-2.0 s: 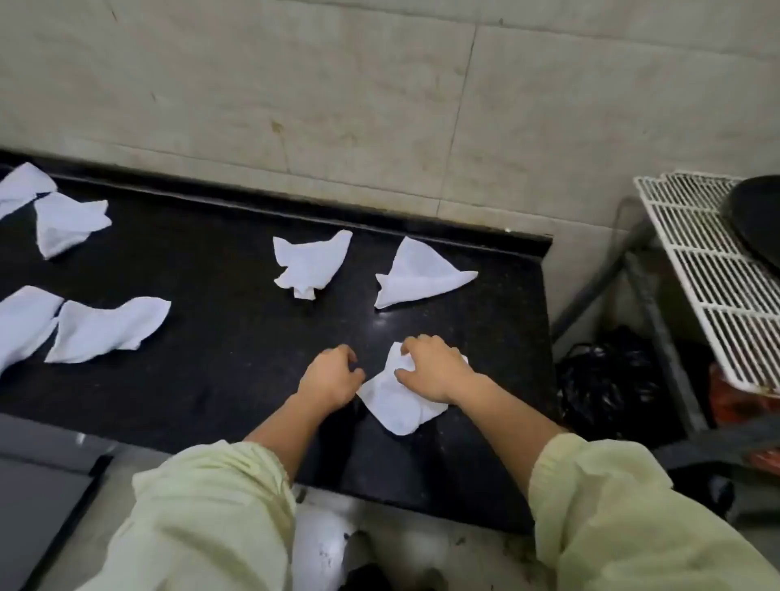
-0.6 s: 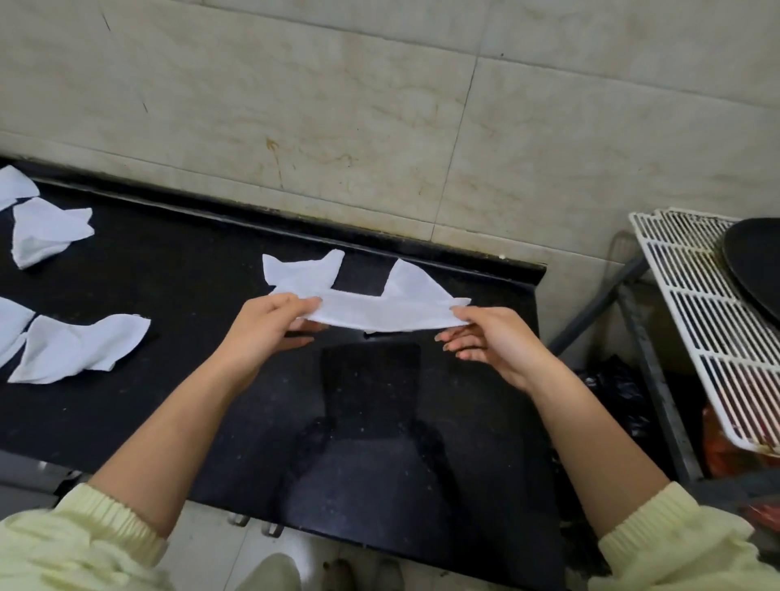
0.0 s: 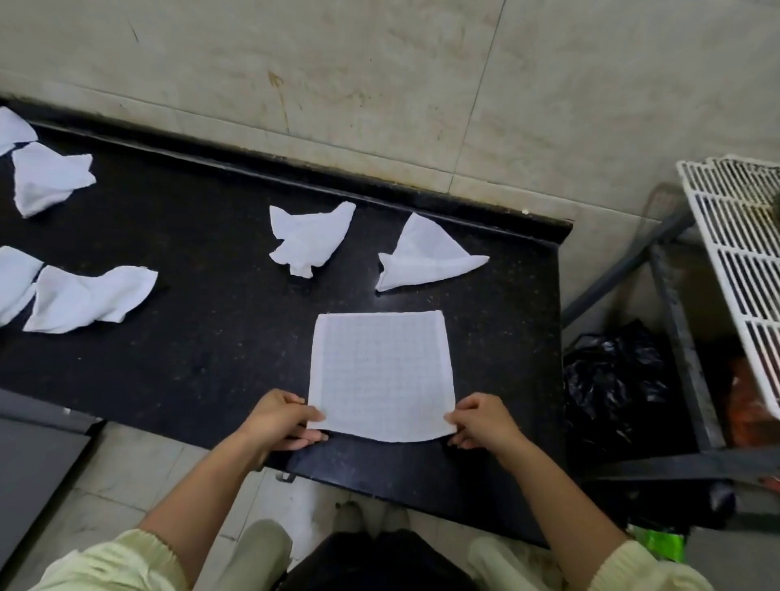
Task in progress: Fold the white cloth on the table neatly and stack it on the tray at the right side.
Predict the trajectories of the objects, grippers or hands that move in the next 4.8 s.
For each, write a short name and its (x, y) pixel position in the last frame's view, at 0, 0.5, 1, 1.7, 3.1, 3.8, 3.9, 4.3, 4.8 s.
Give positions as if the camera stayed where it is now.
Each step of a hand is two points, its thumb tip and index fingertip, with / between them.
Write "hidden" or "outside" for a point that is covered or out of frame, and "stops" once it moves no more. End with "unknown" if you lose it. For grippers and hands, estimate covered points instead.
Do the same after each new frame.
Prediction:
white square cloth: (381, 377) (383, 355) (381, 354) (381, 351) (357, 346) (359, 353) (358, 351) (355, 352) (358, 335)
left hand: (324, 416)/(312, 405) (325, 341)/(330, 346) (325, 323)/(327, 328) (336, 333)/(319, 323) (318, 357)/(314, 326) (303, 338)/(303, 326) (318, 337)/(307, 325) (318, 347)/(306, 340) (335, 332)/(332, 332)
right hand: (449, 417)/(453, 416) (461, 344)/(448, 345) (441, 321)/(439, 325) (429, 330)/(449, 327) (327, 329)/(331, 321) (354, 330)/(353, 329) (363, 332)/(361, 329) (372, 346)/(384, 334) (368, 319)/(369, 316)

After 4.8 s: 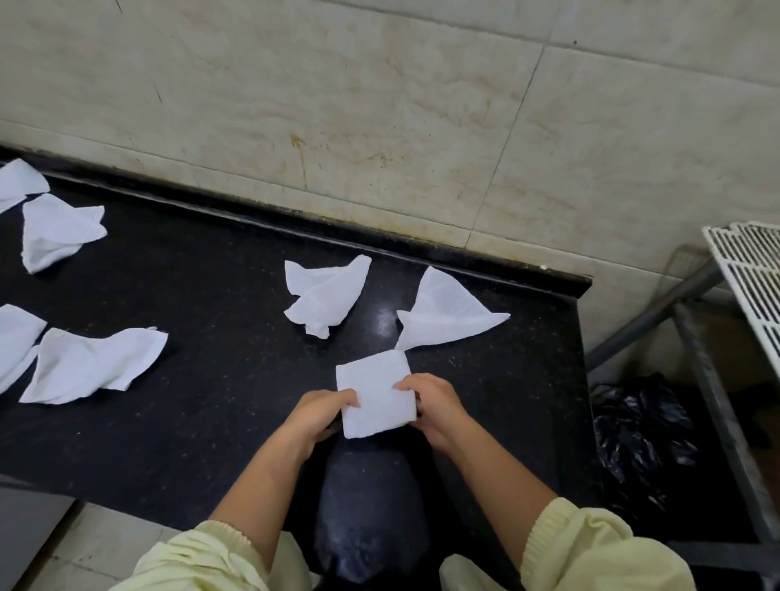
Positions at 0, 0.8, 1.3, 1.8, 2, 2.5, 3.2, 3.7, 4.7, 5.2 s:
white square cloth: (375, 394) (634, 257) outside outside outside outside stops
white square cloth: (445, 312) (445, 312) (445, 312) (445, 312) (445, 312) (445, 312) (445, 312) (441, 310) (424, 326) (426, 301)
left hand: (359, 403)/(356, 402) (691, 228)/(684, 228) outside outside outside outside (396, 332)/(403, 331) (408, 317)/(395, 320) (378, 310)/(375, 319) (360, 266)/(362, 273)
right hand: (394, 388)/(394, 384) (751, 254)/(732, 244) outside outside outside outside (459, 323)/(461, 325) (438, 325)/(452, 299) (431, 347)/(448, 345) (492, 297)/(493, 303)

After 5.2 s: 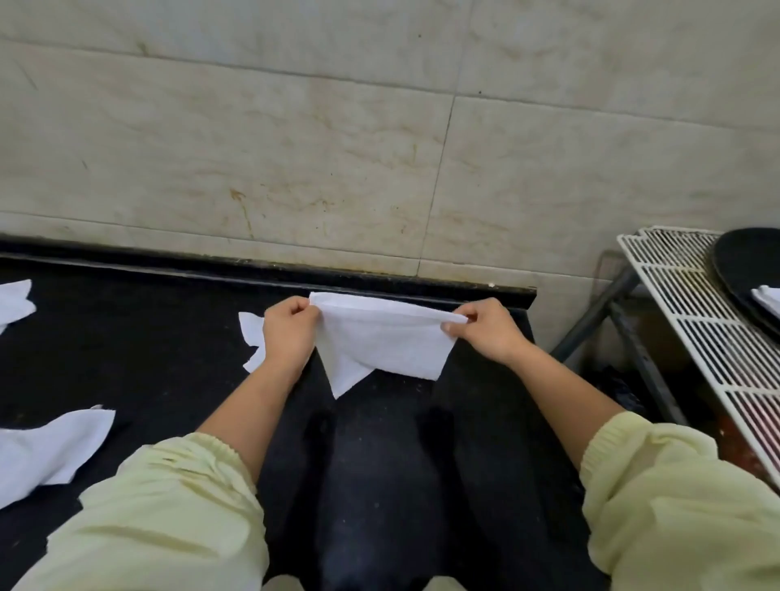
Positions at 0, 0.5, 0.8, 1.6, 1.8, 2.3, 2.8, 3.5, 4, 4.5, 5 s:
white square cloth: (383, 338) (382, 366) (383, 422) (382, 412) (381, 411) (378, 407) (380, 411) (387, 427) (389, 431) (363, 430) (354, 431)
left hand: (311, 314)/(313, 321) (307, 368)/(293, 374) (316, 442)/(301, 445) (323, 398)/(321, 396) (322, 399)/(320, 396) (358, 415)/(344, 406) (346, 434)/(318, 425) (339, 448)/(323, 438) (329, 440)/(325, 447) stops
right hand: (443, 325)/(445, 331) (447, 366)/(445, 367) (445, 435)/(447, 435) (441, 380)/(444, 395) (436, 379)/(441, 392) (403, 406)/(413, 414) (427, 419)/(448, 407) (441, 436)/(448, 438) (443, 418)/(446, 424) (372, 421)/(375, 420) (341, 438)/(340, 435)

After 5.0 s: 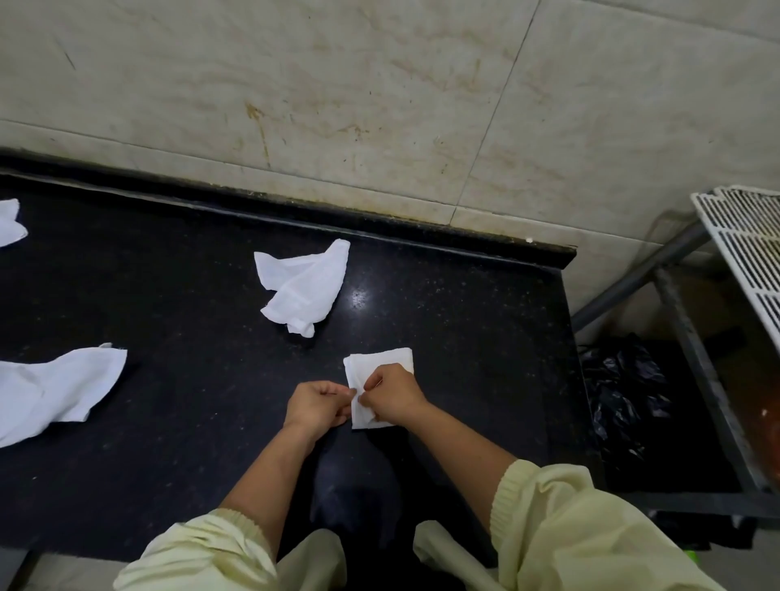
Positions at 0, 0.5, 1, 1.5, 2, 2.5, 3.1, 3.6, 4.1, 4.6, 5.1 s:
white square cloth: (379, 385) (380, 389) (380, 387) (380, 389) (378, 390) (380, 389) (402, 367) (532, 272) outside outside outside
left hand: (354, 391)/(352, 397) (352, 375)/(351, 396) (361, 401)/(350, 397) (365, 402)/(352, 397) (364, 404)/(352, 398) (367, 395)/(363, 391) (387, 374)/(392, 356) (517, 263)/(520, 253) outside outside outside
right hand: (368, 393)/(365, 390) (407, 378)/(409, 372) (419, 411)/(431, 422) (408, 391)/(424, 392) (397, 385)/(418, 376) (402, 394)/(415, 395) (429, 370)/(420, 351) (576, 281)/(568, 260) outside outside outside

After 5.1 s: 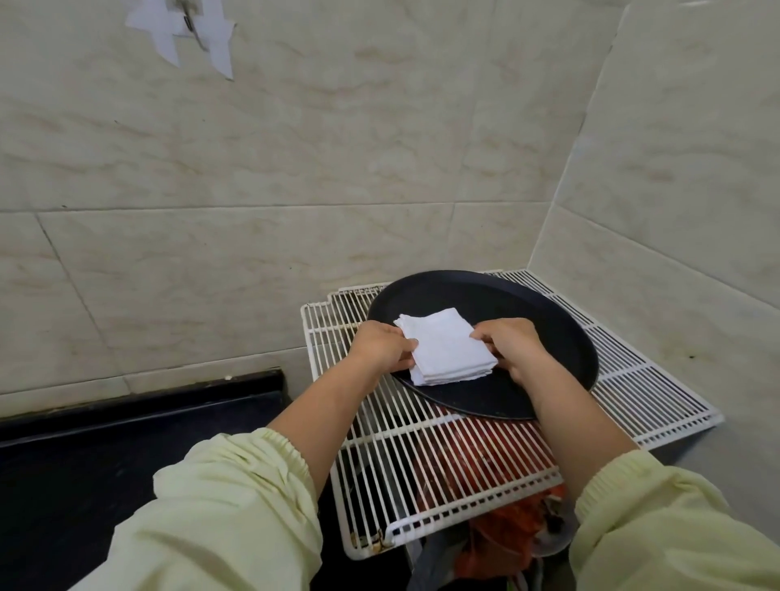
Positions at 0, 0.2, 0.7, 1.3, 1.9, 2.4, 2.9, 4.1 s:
left hand: (416, 344)/(414, 343) (415, 344)/(414, 345) (332, 333)/(339, 337) outside outside outside outside outside
right hand: (475, 340)/(474, 339) (476, 344)/(476, 339) (378, 313)/(373, 315) (89, 450)/(108, 452) outside outside outside outside

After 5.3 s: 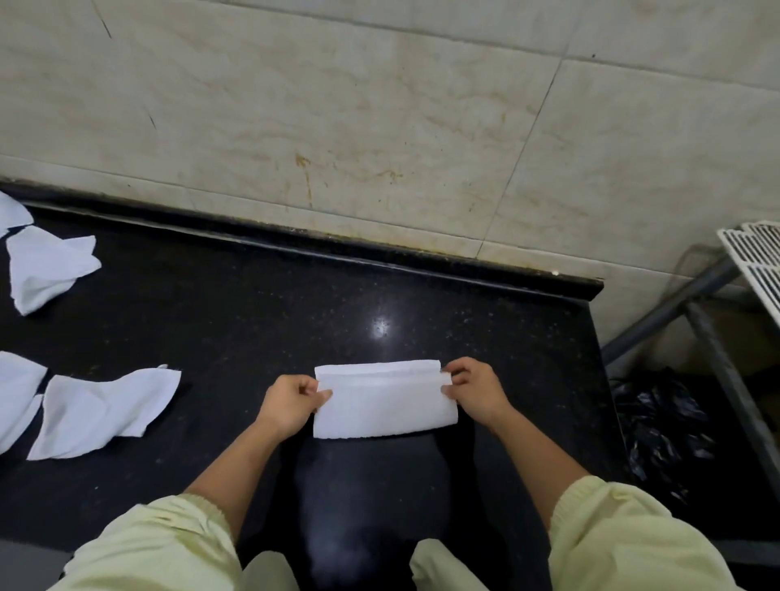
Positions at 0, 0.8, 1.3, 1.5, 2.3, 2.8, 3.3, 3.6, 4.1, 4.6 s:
white square cloth: (384, 400) (380, 395) (380, 391) (380, 394) (382, 394) (380, 393) (354, 392) stops
left hand: (330, 391)/(315, 407) (324, 371)/(314, 385) (357, 410)/(336, 407) (351, 415)/(330, 411) (338, 423)/(328, 411) (325, 414)/(320, 402) (325, 417)/(318, 400) (325, 418)/(317, 402) (313, 411)/(317, 401) (324, 406)/(309, 410)
right hand: (447, 391)/(444, 375) (440, 367)/(443, 370) (416, 399)/(426, 411) (431, 407)/(447, 418) (428, 404)/(447, 404) (436, 379)/(435, 382) (362, 379)/(364, 378) (338, 391)/(338, 390) (332, 399)/(328, 405) (385, 384)/(384, 384)

